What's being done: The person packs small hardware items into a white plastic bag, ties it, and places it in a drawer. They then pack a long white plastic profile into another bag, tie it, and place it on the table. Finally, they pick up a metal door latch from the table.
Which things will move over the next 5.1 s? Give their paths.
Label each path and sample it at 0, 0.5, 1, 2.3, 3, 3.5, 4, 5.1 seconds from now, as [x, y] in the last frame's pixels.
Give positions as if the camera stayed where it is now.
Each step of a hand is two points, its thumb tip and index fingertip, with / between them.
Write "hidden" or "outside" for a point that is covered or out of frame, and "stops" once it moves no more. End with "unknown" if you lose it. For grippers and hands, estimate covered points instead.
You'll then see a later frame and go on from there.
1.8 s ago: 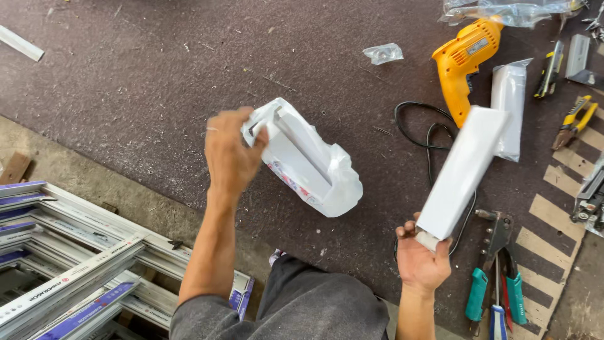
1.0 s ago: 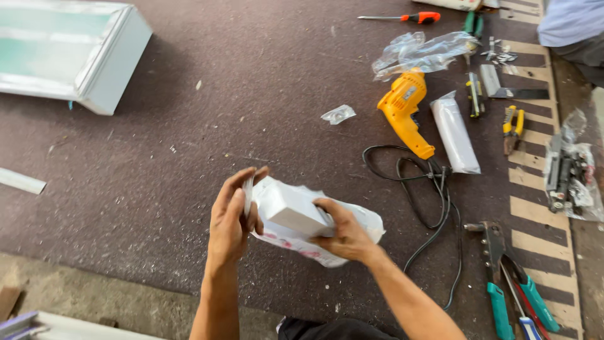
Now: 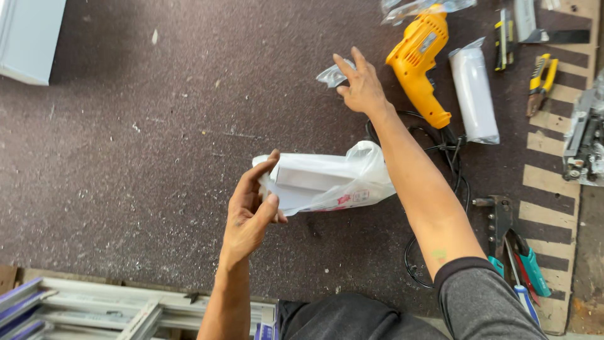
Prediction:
white plastic bag with print: [326, 181] [329, 174] [328, 164] hidden [329, 168] [320, 164] [318, 154] [325, 156]
long white cardboard box: [316, 168] [315, 159] [317, 148] hidden [302, 151] [303, 146] [302, 139] hidden
small clear plastic packet: [333, 75] [322, 183] hidden hidden hidden hidden hidden hidden
crumpled clear plastic wrappers: [423, 8] [423, 8] [423, 8] outside [299, 207] [295, 212] [298, 189] [311, 201]
left hand: [274, 199]/[272, 164] [262, 185]/[268, 149] [274, 197]/[273, 156] unknown
right hand: [338, 92]/[332, 61] [321, 197]/[322, 189] [336, 183]/[325, 165] [377, 10]/[373, 2] [321, 168]/[308, 163] [321, 185]/[304, 155] [318, 185]/[317, 150] [378, 169]/[383, 169]

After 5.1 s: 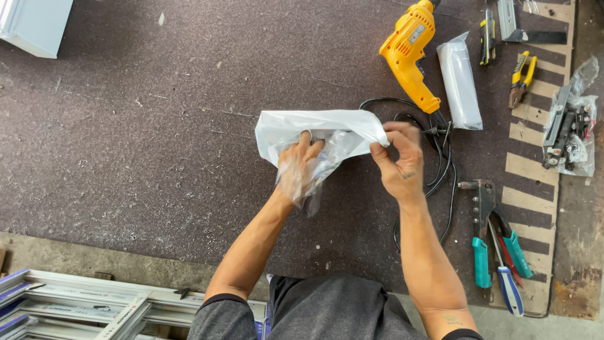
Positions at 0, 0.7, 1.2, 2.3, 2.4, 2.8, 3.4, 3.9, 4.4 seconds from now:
white plastic bag with print: [319, 137] [312, 122] [301, 133] [314, 128] [315, 124] [311, 123] [317, 152] [317, 130] [314, 135]
crumpled clear plastic wrappers: [304, 175] [271, 171] [279, 136] hidden hidden hidden hidden hidden hidden
left hand: [320, 158]/[319, 143] [299, 163]/[295, 134] [262, 136]/[249, 107] [302, 165]/[303, 140] [306, 162]/[308, 142] [299, 145]/[293, 139] [305, 163]/[296, 170] [306, 152]/[296, 140] [280, 148]/[286, 135]
right hand: [368, 144]/[372, 145] [306, 154]/[291, 137] [302, 138]/[305, 142] [315, 133]/[316, 132] [315, 141]/[311, 130] [359, 84]/[356, 84] [368, 0]/outside [320, 144]/[307, 142] [313, 149]/[310, 148]

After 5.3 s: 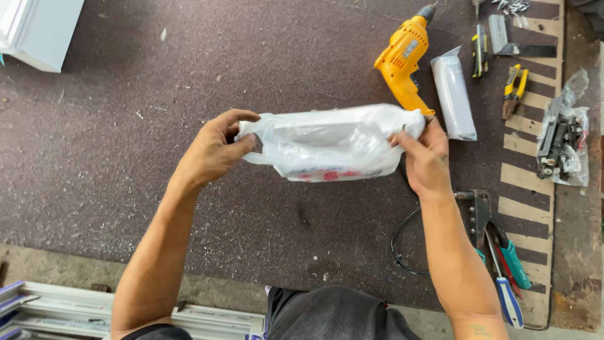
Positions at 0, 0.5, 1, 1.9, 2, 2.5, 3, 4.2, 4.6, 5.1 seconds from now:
white plastic bag with print: [332, 144] [307, 197] [328, 199] [362, 238] [365, 250] [343, 264] [331, 283] [350, 226] [357, 220] [348, 226]
left hand: [257, 138]/[261, 121] [249, 165]/[273, 141] [341, 202]/[350, 188] [326, 230]/[334, 216] [332, 234]/[337, 218] [315, 236]/[317, 230] [336, 282]/[339, 280] [360, 222]/[357, 229] [359, 229]/[357, 220] [337, 222]/[336, 216]
right hand: [407, 131]/[412, 117] [344, 255]/[328, 241] [315, 245]/[318, 238] [347, 257]/[348, 249] [353, 259]/[360, 251] [341, 274]/[348, 268] [354, 273]/[356, 270] [357, 237]/[369, 222] [369, 232]/[375, 233] [364, 242]/[371, 245]

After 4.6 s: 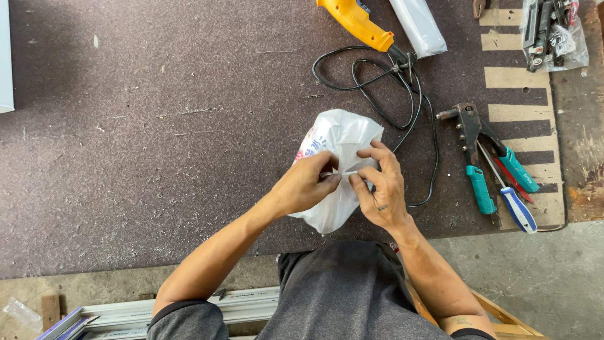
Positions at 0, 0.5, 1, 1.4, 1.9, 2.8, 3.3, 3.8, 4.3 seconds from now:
white plastic bag with print: [335, 170] [330, 178] [317, 157] [304, 165] [315, 170] [327, 173] [346, 171] stops
left hand: [338, 177]/[336, 170] [318, 178]/[317, 172] [325, 168]/[321, 160] [308, 172]/[303, 175] [318, 180]/[320, 179] [323, 175]/[323, 169] [348, 178]/[345, 172] [344, 175]/[344, 165] [344, 174]/[343, 166]
right hand: [351, 178]/[357, 177] [349, 189]/[357, 190] [328, 195]/[333, 191] [308, 194]/[309, 191] [319, 194]/[323, 194] [333, 181]/[341, 163] [355, 176]/[369, 169] [350, 174]/[367, 170] [351, 176]/[371, 175]

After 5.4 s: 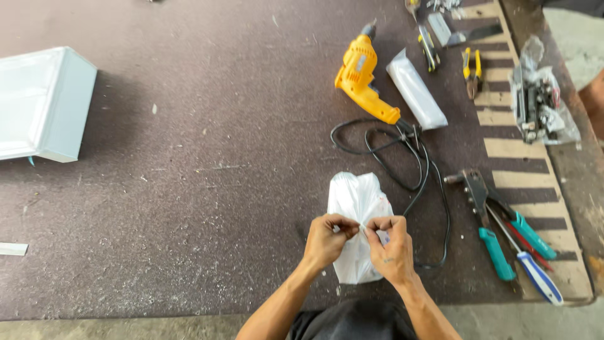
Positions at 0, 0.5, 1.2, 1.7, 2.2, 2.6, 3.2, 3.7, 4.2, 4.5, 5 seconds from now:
white plastic bag with print: [360, 225] [350, 224] [297, 285] outside [296, 306] hidden hidden hidden hidden hidden hidden
plastic-wrapped white profile: [416, 91] [416, 91] [416, 91] [416, 91] [416, 91] [416, 91] [416, 91] [416, 91] [421, 89] [428, 92] [440, 141]
left hand: [357, 228]/[357, 225] [339, 225]/[337, 218] [288, 290]/[282, 278] outside [288, 299]/[264, 297] [338, 302]/[332, 304] [368, 326]/[362, 307] [438, 274]/[444, 259] [448, 91]/[408, 65] [456, 99]/[422, 69] [417, 123]/[433, 123]
right hand: [368, 229]/[384, 225] [359, 237]/[366, 230] [383, 264]/[381, 257] [394, 254]/[389, 255] [397, 248]/[394, 250] [391, 260]/[386, 262] [382, 270]/[381, 268] [483, 266]/[529, 254] [485, 254]/[518, 253] [484, 257]/[517, 256] [483, 257]/[515, 258]

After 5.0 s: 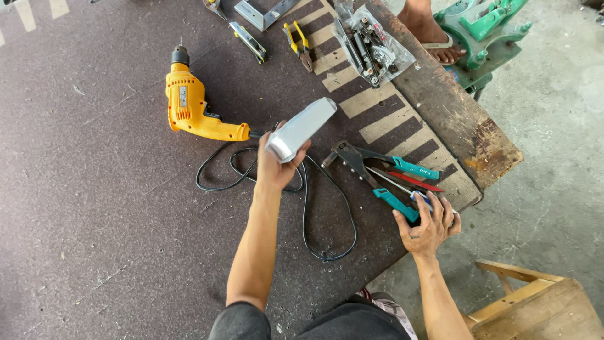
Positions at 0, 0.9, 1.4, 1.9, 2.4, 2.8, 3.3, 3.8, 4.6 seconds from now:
plastic-wrapped white profile: [301, 129] [316, 131] [319, 143] [331, 157] [358, 143] [369, 131] [360, 129] [366, 135] [366, 135]
left hand: [269, 127]/[288, 114] [305, 131]/[300, 133] [312, 146]/[305, 137] [334, 179]/[330, 170] [379, 153]/[373, 147] [409, 146]/[406, 138] [401, 145]/[398, 129] [395, 83]/[375, 82] [377, 54]/[353, 53]
right hand: [394, 209]/[417, 194] [390, 209]/[412, 195] [389, 214]/[406, 193] [406, 209]/[422, 180] [417, 224]/[439, 183] [471, 196]/[443, 180] [513, 184]/[468, 177] [502, 163]/[494, 161] [387, 63]/[390, 34]

